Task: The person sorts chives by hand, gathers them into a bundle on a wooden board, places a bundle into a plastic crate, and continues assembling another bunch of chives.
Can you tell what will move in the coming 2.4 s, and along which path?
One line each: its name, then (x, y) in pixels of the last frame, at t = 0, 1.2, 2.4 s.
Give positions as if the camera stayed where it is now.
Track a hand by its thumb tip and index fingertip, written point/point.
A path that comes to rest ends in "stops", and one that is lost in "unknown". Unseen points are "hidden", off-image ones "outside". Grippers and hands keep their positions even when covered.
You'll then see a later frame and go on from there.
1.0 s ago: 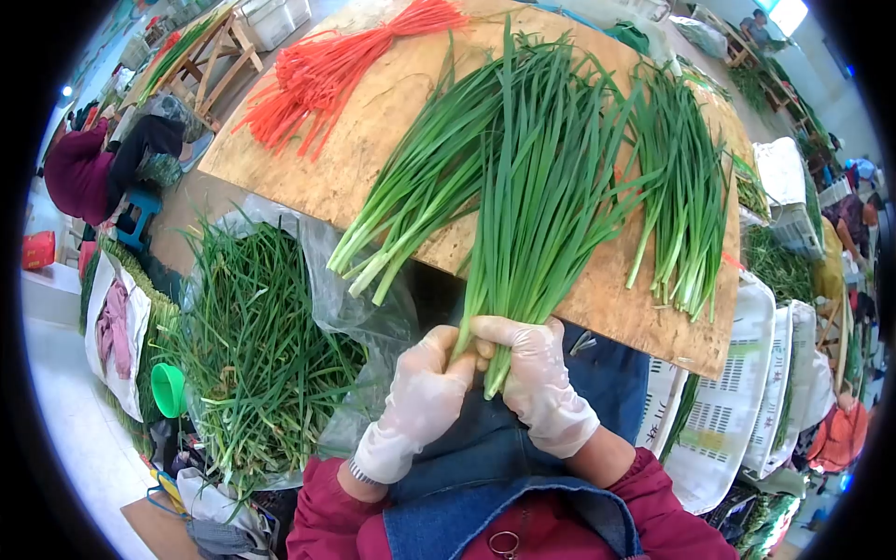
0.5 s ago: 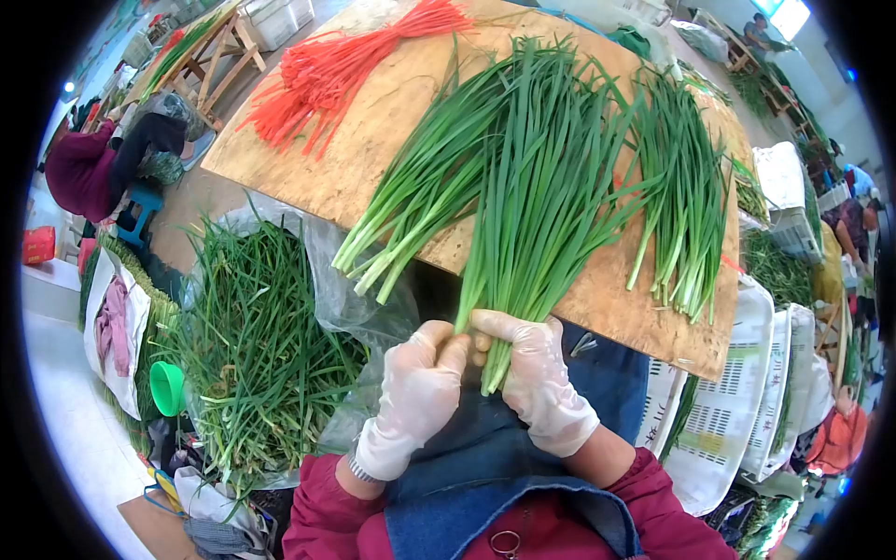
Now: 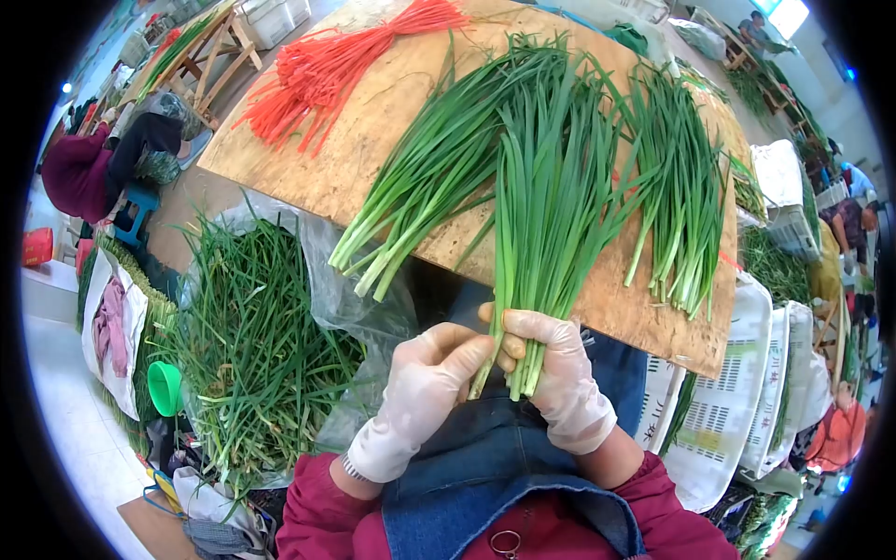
bunch of green chives: (553, 217) (537, 240) (544, 198)
left hand: (489, 342)/(491, 344) (459, 380)/(454, 382) (470, 342)/(466, 329)
right hand: (509, 312)/(487, 310) (483, 357)/(465, 338) (501, 303)/(490, 292)

